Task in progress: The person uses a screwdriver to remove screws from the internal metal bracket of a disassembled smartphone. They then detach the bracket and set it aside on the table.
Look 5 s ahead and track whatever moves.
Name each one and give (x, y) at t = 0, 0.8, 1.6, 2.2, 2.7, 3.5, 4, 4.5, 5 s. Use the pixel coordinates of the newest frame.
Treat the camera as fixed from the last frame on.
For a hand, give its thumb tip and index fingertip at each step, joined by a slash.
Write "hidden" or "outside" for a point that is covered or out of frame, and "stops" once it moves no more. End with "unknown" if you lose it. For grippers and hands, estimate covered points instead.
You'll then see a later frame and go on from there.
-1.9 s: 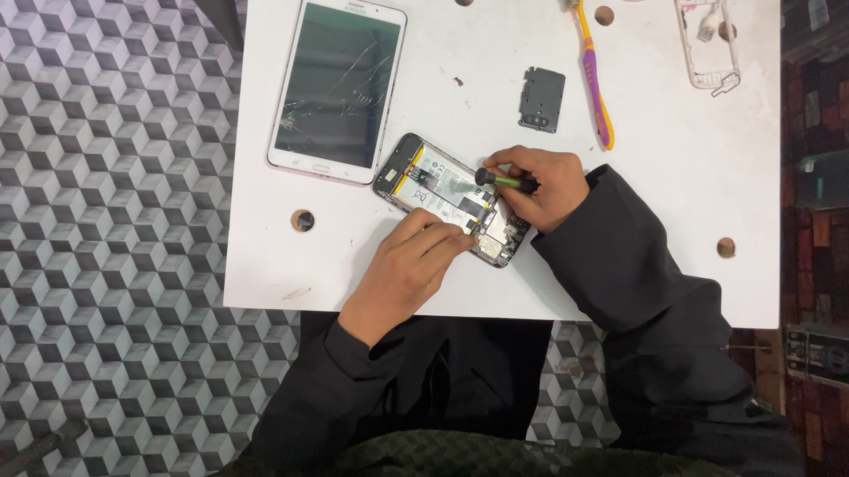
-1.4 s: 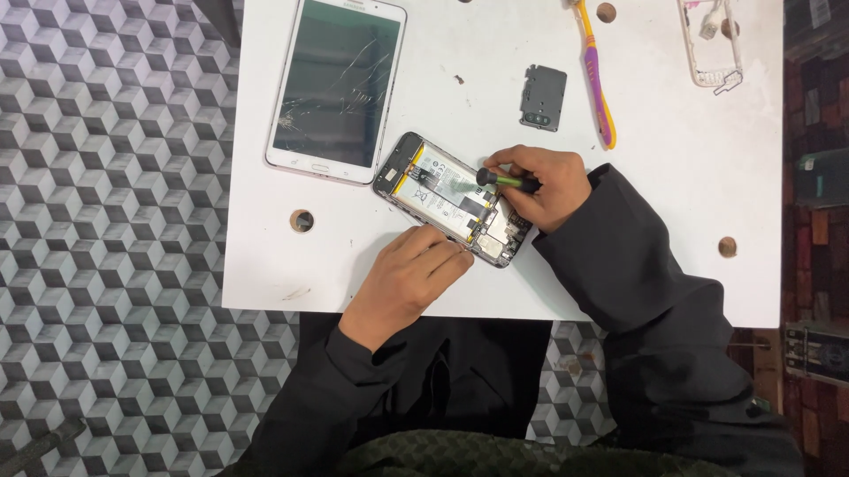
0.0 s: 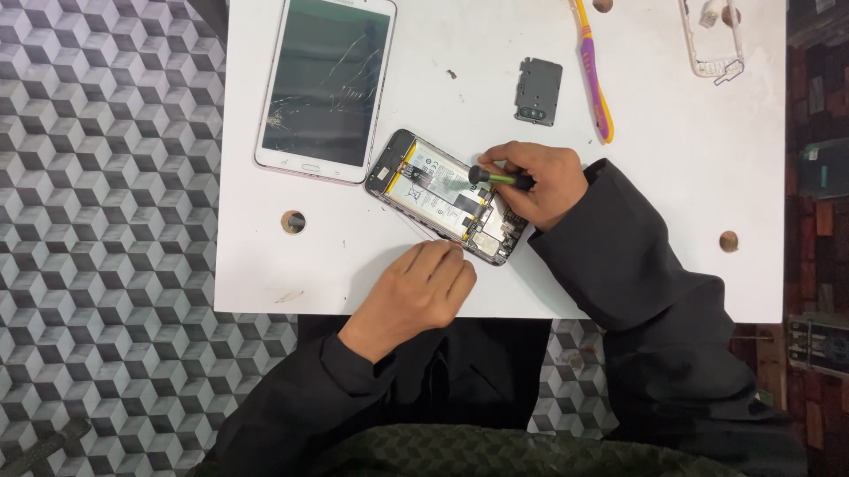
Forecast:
green and black screwdriver: (499, 178) (514, 207) (491, 229) (489, 231) (491, 214) stops
left hand: (452, 263)/(452, 265) (446, 244)/(451, 229) (451, 240)/(453, 229) (454, 248)/(452, 235) (457, 252)/(460, 242) stops
right hand: (488, 176)/(484, 158) (486, 234)/(510, 229) (486, 235)/(482, 224) (488, 234)/(479, 224) (484, 233)/(489, 221) (484, 246)/(494, 227) stops

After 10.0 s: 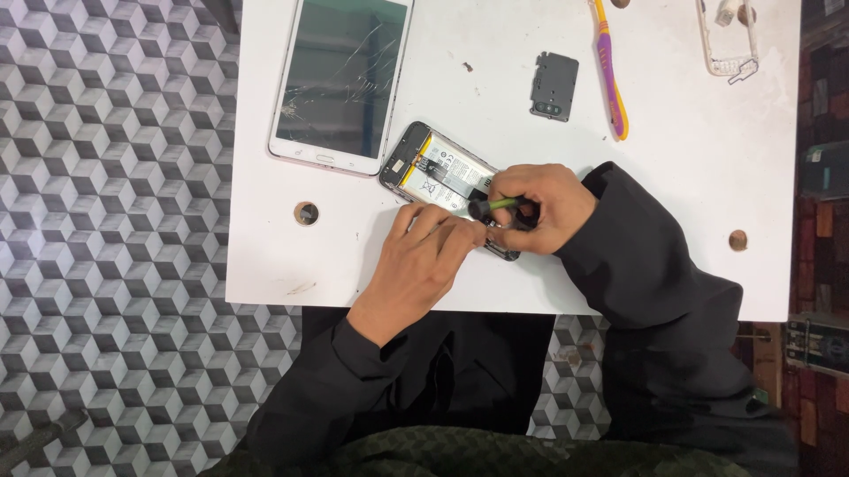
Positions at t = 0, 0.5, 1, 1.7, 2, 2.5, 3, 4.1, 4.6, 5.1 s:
green and black screwdriver: (503, 203) (540, 183) (529, 187) (517, 169) (603, 108) (571, 81) (591, 82) (582, 87) (579, 89) (574, 89)
disassembled smartphone: (455, 191) (458, 191) (455, 191) (463, 188) (479, 183) (480, 174) (474, 155) stops
narrow black bracket: (406, 151) (406, 151) (406, 151) (409, 155) (410, 154) (410, 144) (401, 135) stops
left hand: (466, 238)/(474, 233) (446, 222)/(457, 197) (490, 251)/(488, 206) (502, 242)/(494, 193) (513, 231)/(504, 161) (523, 219)/(510, 152) (523, 188)/(497, 146) (519, 185)/(502, 152) (507, 198)/(484, 171) (512, 200)/(506, 171)
right hand: (495, 236)/(512, 220) (527, 190)/(516, 213) (517, 198)/(504, 215) (514, 173)/(522, 201) (593, 95)/(579, 119) (550, 95)/(544, 111) (564, 88)/(551, 105) (571, 84)/(548, 111) (558, 94)/(543, 117) (565, 86)/(546, 121)

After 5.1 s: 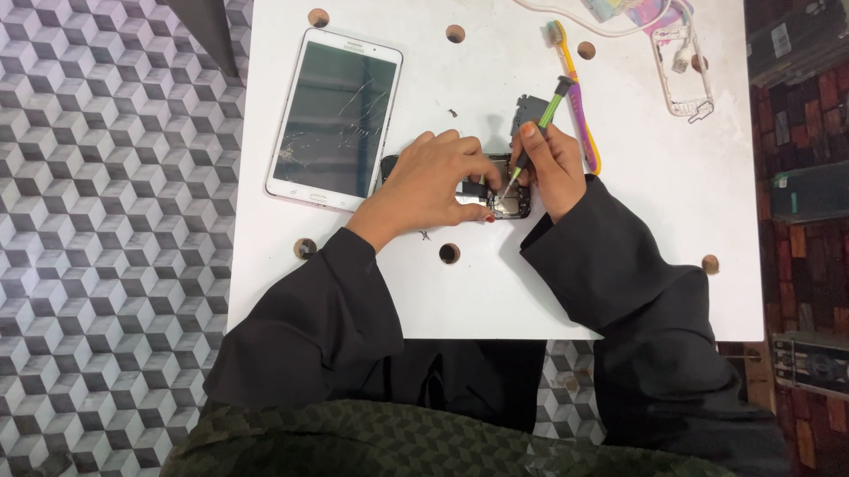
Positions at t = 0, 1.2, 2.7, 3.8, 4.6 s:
green and black screwdriver: (541, 127) (525, 170) (578, 117) (534, 170) (532, 186)
black camera cover plate: (533, 115) (533, 115) (533, 130) (510, 113) (510, 113)
left hand: (490, 225)/(484, 199) (472, 164)/(468, 154) (487, 194)/(501, 157) (488, 216)/(475, 201) (471, 222)/(466, 197)
right hand: (533, 124)/(519, 155) (502, 229)/(501, 167) (529, 151)/(559, 128) (509, 204)/(522, 184) (501, 227)/(527, 204)

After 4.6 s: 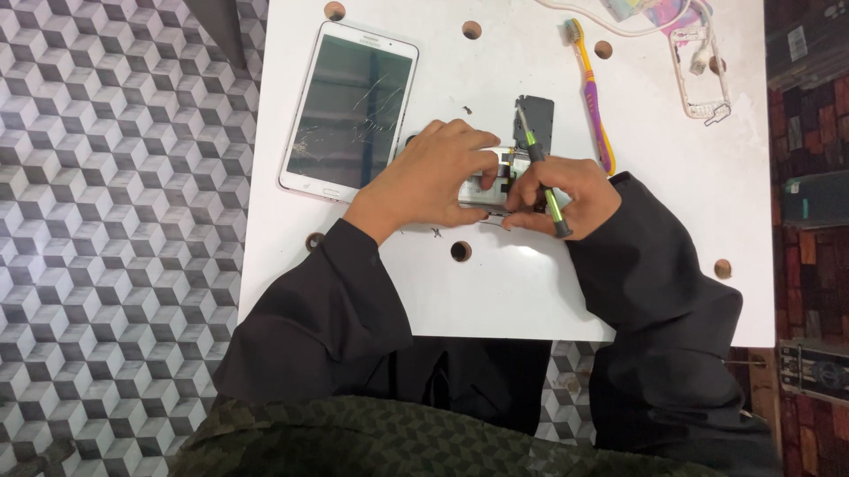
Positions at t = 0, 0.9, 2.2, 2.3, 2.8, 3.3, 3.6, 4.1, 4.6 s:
green and black screwdriver: (544, 182) (538, 153) (534, 155) (533, 153) (589, 146) (489, 113) (505, 107) (481, 117) (487, 120)
disassembled smartphone: (478, 178) (479, 174) (480, 174) (479, 173) (494, 180) (501, 172) (498, 171) (509, 176) (509, 175)
left hand: (481, 217)/(477, 191) (487, 175)/(494, 112) (420, 192)/(466, 144) (419, 191)/(465, 144) (441, 217)/(472, 137) (444, 208)/(474, 109) (444, 207)/(470, 107) (456, 212)/(473, 74) (452, 207)/(473, 71)
right hand: (511, 222)/(538, 200) (501, 207)/(522, 160) (500, 198)/(521, 160) (506, 193)/(521, 160) (574, 132)/(559, 118) (479, 120)/(461, 116) (487, 112)/(473, 82) (475, 127)/(504, 79) (480, 125)/(513, 83)

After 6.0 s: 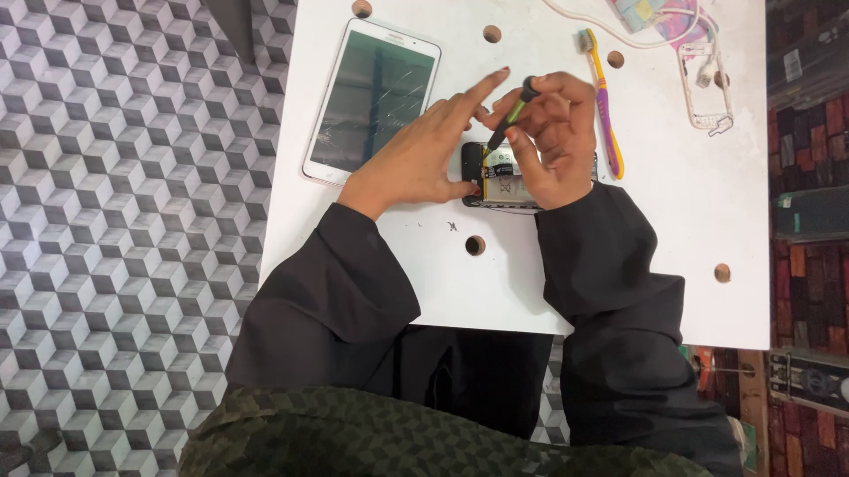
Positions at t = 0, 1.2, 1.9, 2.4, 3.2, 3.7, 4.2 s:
green and black screwdriver: (511, 117) (529, 113) (564, 86) (535, 130) (615, 124) (535, 146) (578, 131)
narrow black bracket: (471, 170) (471, 170) (471, 170) (472, 171) (474, 173) (488, 140) (547, 155)
left hand: (478, 195)/(500, 71) (470, 162)/(471, 156) (464, 156)/(476, 139) (498, 135)/(491, 124) (481, 207)/(489, 148) (485, 114)/(485, 132) (505, 156)/(532, 130)
right hand: (503, 136)/(535, 90) (518, 117)/(572, 87) (550, 94)/(582, 52) (502, 138)/(497, 136) (596, 131)/(601, 121) (504, 169)/(507, 132) (555, 149)/(555, 115)

